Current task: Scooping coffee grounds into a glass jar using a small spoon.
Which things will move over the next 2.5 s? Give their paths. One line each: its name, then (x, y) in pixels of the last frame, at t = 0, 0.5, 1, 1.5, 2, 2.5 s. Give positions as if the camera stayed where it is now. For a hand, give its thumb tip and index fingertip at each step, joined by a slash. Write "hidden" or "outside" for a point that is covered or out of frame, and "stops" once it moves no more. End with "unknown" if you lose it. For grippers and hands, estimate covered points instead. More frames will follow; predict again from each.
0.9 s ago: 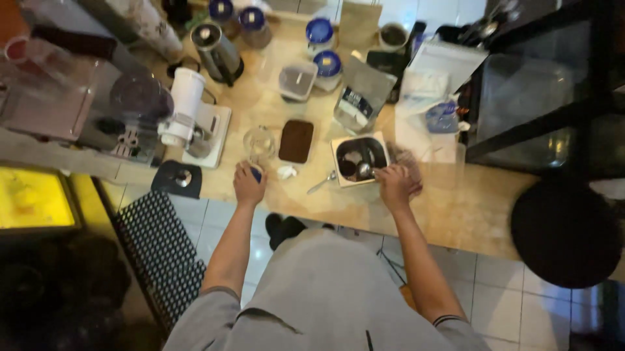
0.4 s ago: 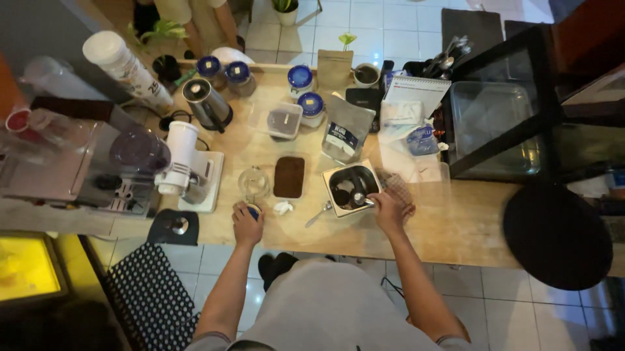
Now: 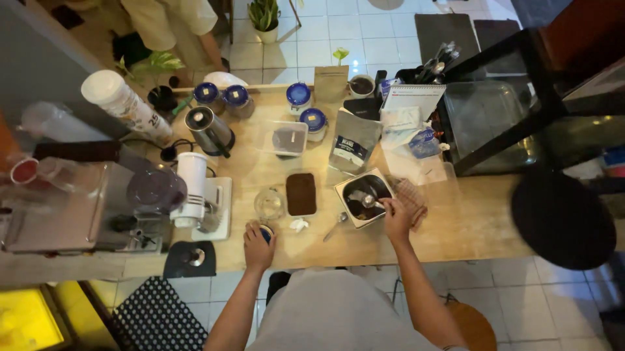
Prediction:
small metal spoon: (373, 203) (386, 194) (376, 204) (378, 197) (379, 199) (373, 198)
left hand: (277, 235)/(253, 222) (269, 236)/(252, 215) (267, 236)/(250, 214) (262, 232)/(246, 212) (275, 227)/(253, 208) (269, 231)/(243, 216)
right hand: (383, 201)/(379, 200) (390, 205)/(393, 199) (379, 212)/(384, 210) (389, 201)/(388, 196) (394, 199)/(390, 195) (387, 196)/(383, 192)

